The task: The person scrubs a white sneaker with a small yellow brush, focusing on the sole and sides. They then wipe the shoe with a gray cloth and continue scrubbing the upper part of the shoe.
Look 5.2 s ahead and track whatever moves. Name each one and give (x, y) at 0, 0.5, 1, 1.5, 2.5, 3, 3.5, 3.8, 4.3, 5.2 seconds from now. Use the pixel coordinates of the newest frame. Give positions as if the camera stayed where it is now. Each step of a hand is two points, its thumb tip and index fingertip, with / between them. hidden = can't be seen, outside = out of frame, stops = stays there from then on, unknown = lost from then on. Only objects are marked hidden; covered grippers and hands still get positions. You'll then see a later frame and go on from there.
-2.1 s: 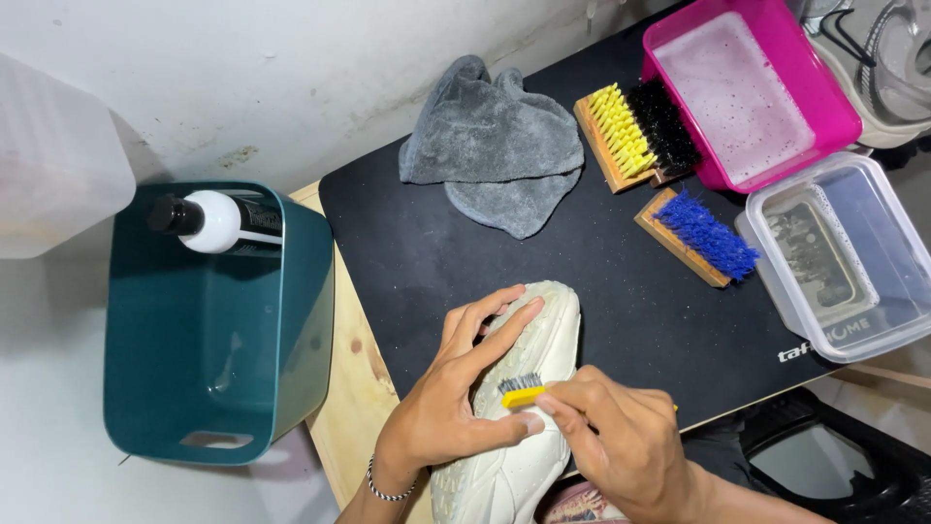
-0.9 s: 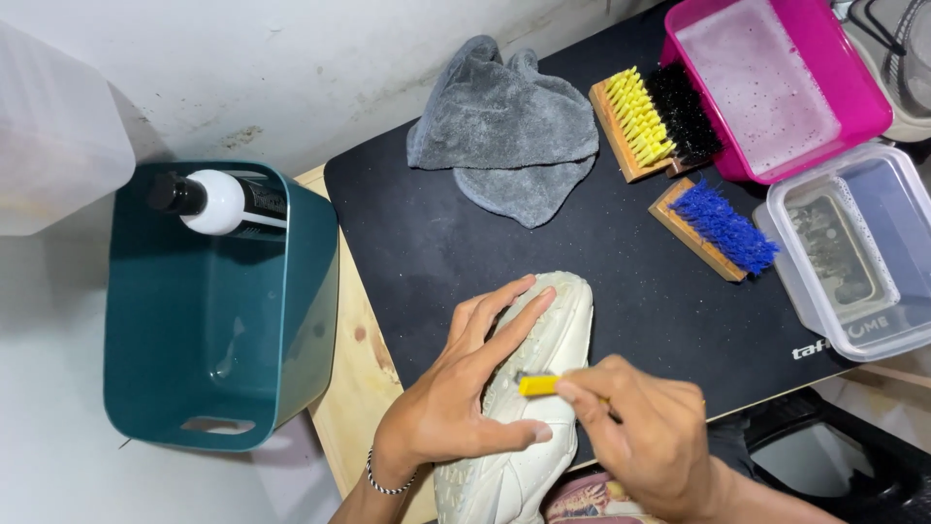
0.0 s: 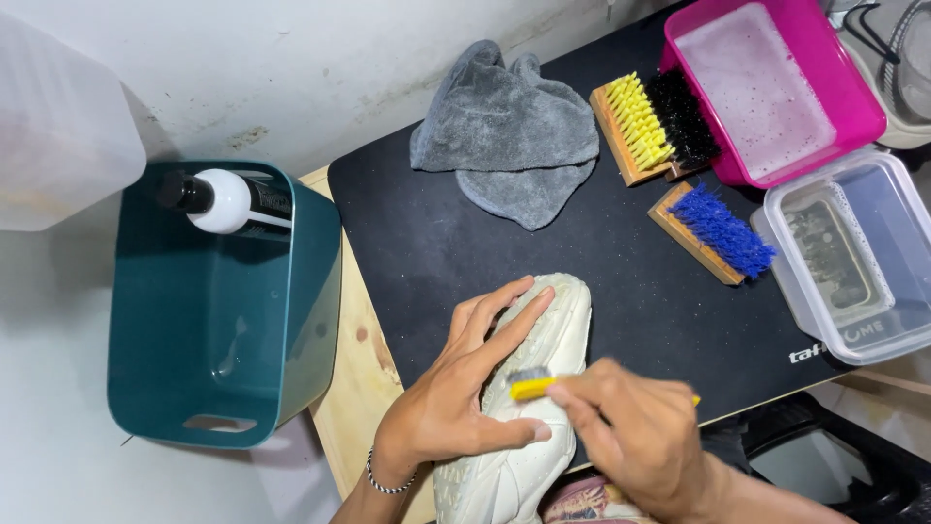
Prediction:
small yellow long-handled brush: (589, 390) (584, 412) (632, 325) (636, 320) (678, 251) (658, 276) (618, 351) (612, 372) (667, 327) (639, 350)
left hand: (552, 426)/(547, 293) (552, 426)/(543, 292) (551, 427)/(551, 297) (548, 428)/(553, 294) (522, 433)/(539, 305) (530, 432)/(545, 308) (532, 433)/(546, 316) (530, 433)/(544, 312) (532, 438)/(544, 316) (478, 468)/(479, 382)
right hand: (561, 382)/(565, 382) (542, 410)/(548, 404) (600, 326)/(604, 320) (603, 310)/(608, 316) (656, 269)/(615, 284) (606, 294)/(574, 305) (577, 360)/(539, 373) (571, 372)/(550, 382) (587, 333)/(596, 342) (559, 371)/(592, 385)

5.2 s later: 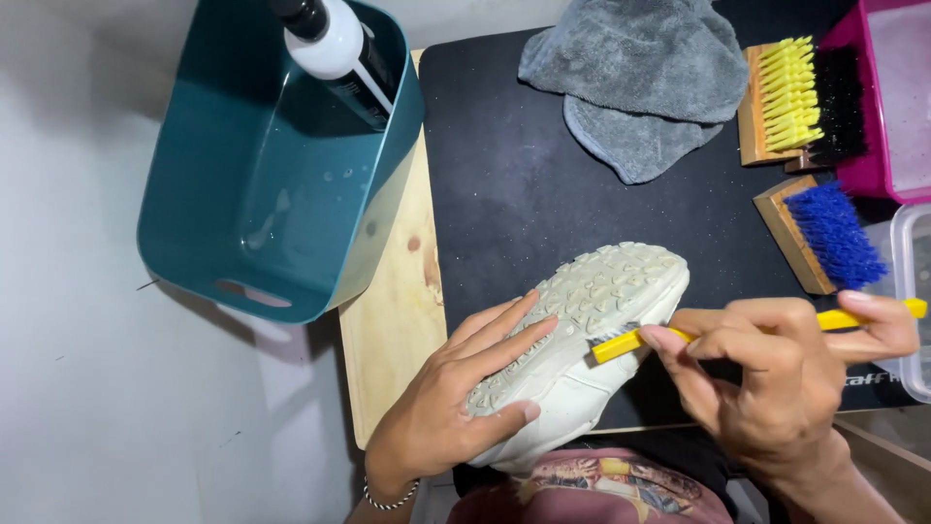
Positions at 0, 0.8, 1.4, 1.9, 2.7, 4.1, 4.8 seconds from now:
white sneaker: (573, 358) (567, 295) (573, 298) (574, 296) (585, 304) (583, 296) (590, 302)
small yellow long-handled brush: (754, 329) (680, 274) (637, 336) (667, 318) (700, 296) (677, 329) (777, 218)
left hand: (538, 405)/(553, 321) (544, 347)/(538, 257) (550, 352)/(541, 263) (551, 345)/(542, 263) (562, 349)/(543, 264) (563, 350)/(546, 262) (569, 350)/(551, 261)
right hand: (644, 331)/(686, 352) (603, 273)/(642, 274) (571, 322)/(602, 325) (575, 317)/(589, 312) (591, 298)/(613, 305) (578, 321)/(610, 329) (699, 203)/(724, 175)

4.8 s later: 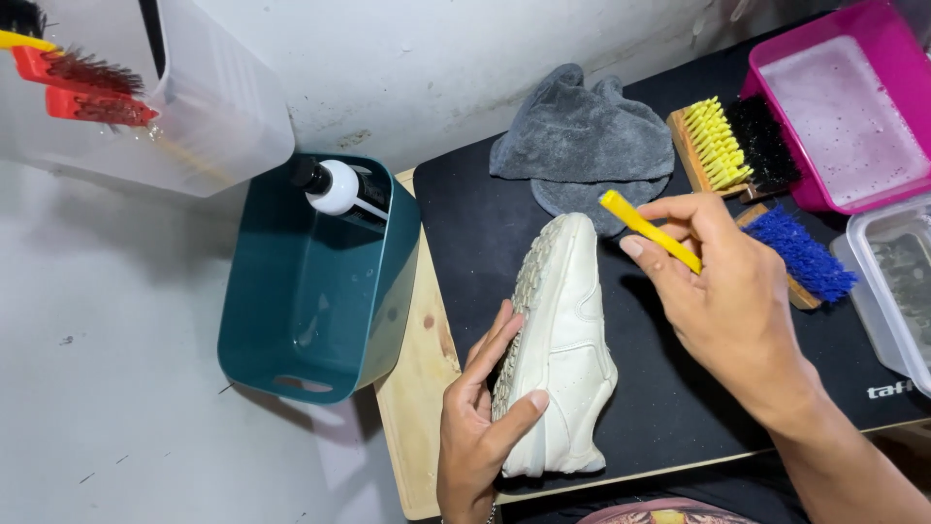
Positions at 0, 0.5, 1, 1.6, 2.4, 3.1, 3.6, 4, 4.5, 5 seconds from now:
white sneaker: (557, 346) (556, 352) (550, 355) (536, 348) (538, 346) (539, 348) (541, 351) stops
small yellow long-handled brush: (681, 253) (690, 289) (681, 286) (689, 288) stops
gray cloth: (586, 148) (586, 148) (586, 148) (586, 148) (639, 166) (629, 154) (582, 160) (575, 179) (585, 209) (598, 217)
left hand: (543, 391)/(522, 317) (549, 282)/(533, 222) (549, 285)/(560, 195) (527, 285)/(531, 193) (548, 281)/(545, 196) (558, 289)/(541, 203) (556, 277)/(535, 213) (553, 268)/(530, 218) (538, 272)/(529, 218) (493, 261)/(525, 212)
right hand: (631, 249)/(647, 223) (675, 290)/(668, 272) (672, 282)/(662, 268) (640, 192)/(661, 125) (690, 136)/(692, 107) (661, 150)/(699, 119) (571, 215)/(573, 149) (559, 259)/(566, 203) (556, 313)/(554, 285) (638, 261)/(646, 206)

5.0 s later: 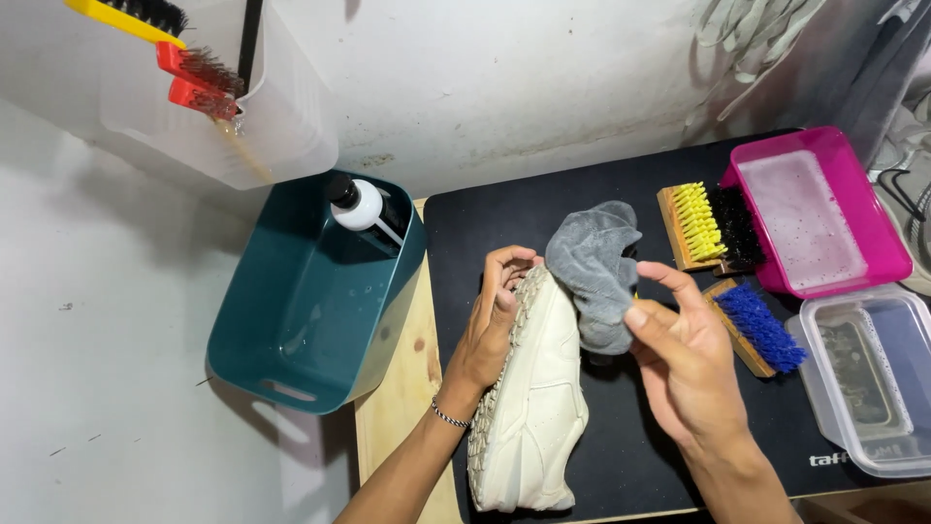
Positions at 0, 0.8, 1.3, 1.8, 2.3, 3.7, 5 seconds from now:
white sneaker: (532, 390) (524, 386) (504, 409) (522, 383) (523, 380) (499, 319) (506, 302)
gray cloth: (596, 271) (578, 261) (553, 311) (575, 293) (633, 284) (544, 326) (568, 299)
left hand: (507, 296)/(532, 256) (508, 267)/(537, 257) (506, 269)/(527, 262) (500, 272)/(527, 256) (531, 298)/(512, 244) (519, 237)/(510, 206) (526, 224)/(511, 169)
right hand: (631, 315)/(641, 267) (557, 344)/(565, 304) (526, 429)/(505, 388) (626, 349)/(630, 295) (687, 313)/(698, 232) (519, 442)/(501, 400) (539, 340)/(538, 279)

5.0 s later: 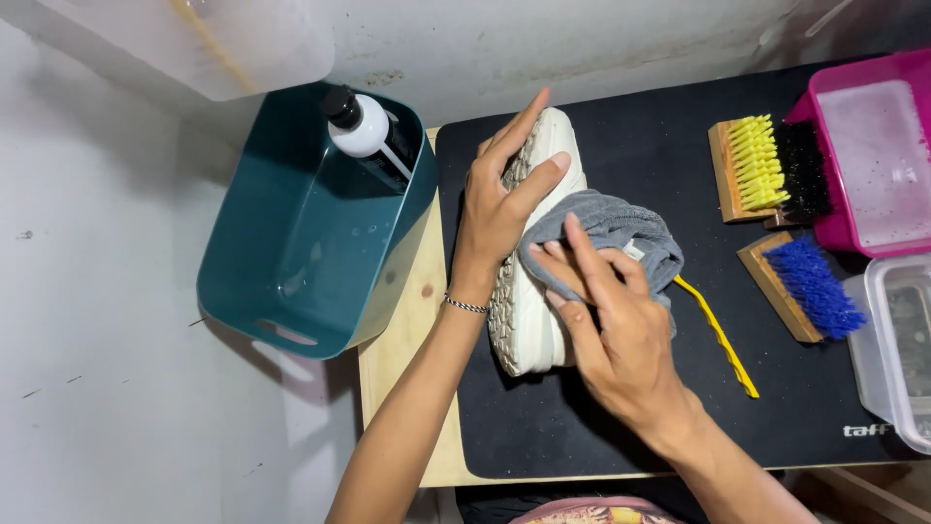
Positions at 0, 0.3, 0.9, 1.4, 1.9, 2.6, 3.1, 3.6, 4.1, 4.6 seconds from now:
white sneaker: (529, 250) (538, 241) (548, 244) (556, 249) (530, 240) (539, 241) (544, 254) (548, 260) (545, 268) (550, 269)
gray cloth: (608, 250) (595, 277) (592, 331) (641, 169) (613, 232) (584, 321) (752, 180) (643, 112) (667, 94) (667, 94)
left hand: (560, 159)/(546, 90) (560, 158)/(544, 84) (554, 150)/(547, 91) (499, 138)/(550, 96) (536, 144)/(552, 107) (542, 148)/(547, 106) (518, 144)/(546, 104) (526, 147)/(544, 98) (516, 154)/(530, 96) (498, 140)/(524, 120)
right hand: (568, 295)/(573, 225) (549, 367)/(547, 312) (612, 407)/(598, 342) (666, 162)/(705, 81) (548, 316)/(542, 248) (569, 433)/(537, 372) (904, 168)/(913, 71) (686, 121)/(690, 74) (630, 209)/(604, 183) (613, 277)/(532, 254)

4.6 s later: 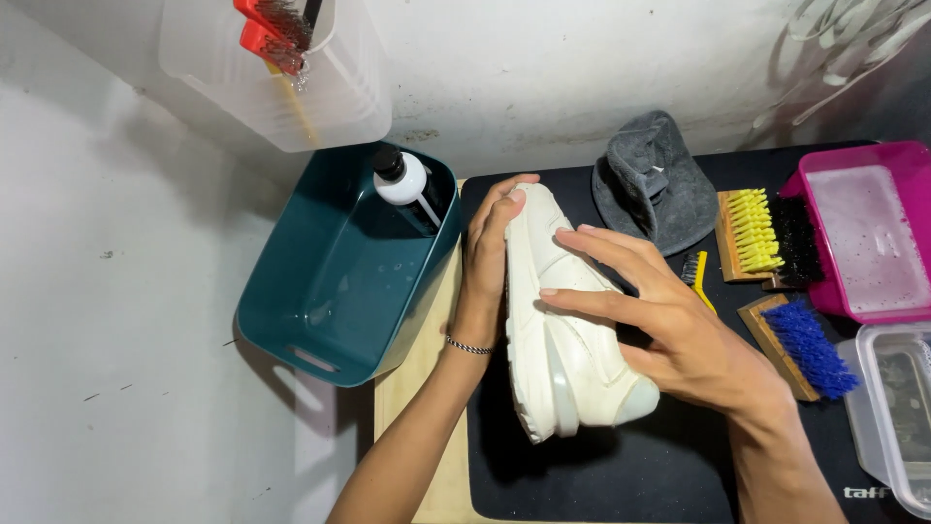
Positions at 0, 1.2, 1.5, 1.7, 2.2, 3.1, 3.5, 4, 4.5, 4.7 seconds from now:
white sneaker: (560, 317) (672, 226) (628, 241) (604, 257) (641, 282) (615, 412) (545, 436) (559, 425) (568, 426) (570, 429)
small yellow long-handled brush: (707, 301) (707, 301) (707, 301) (707, 301) (707, 301) (707, 301) (707, 301) (753, 352) (917, 401) outside
left hand: (518, 200)/(541, 183) (532, 212)/(514, 181) (508, 201)/(528, 188) (495, 196)/(512, 178) (538, 206)/(516, 250) (647, 469)/(655, 349) (597, 373)/(596, 358) (582, 369)/(580, 335) (602, 376)/(596, 339) (600, 373)/(596, 340)
right hand: (618, 329)/(546, 303) (612, 292)/(674, 225) (619, 296)/(691, 222) (577, 333)/(722, 205) (647, 389)/(739, 249) (581, 512)/(627, 347) (678, 381)/(704, 345) (713, 355)/(726, 327) (855, 402)/(854, 371) (915, 412)/(927, 377)

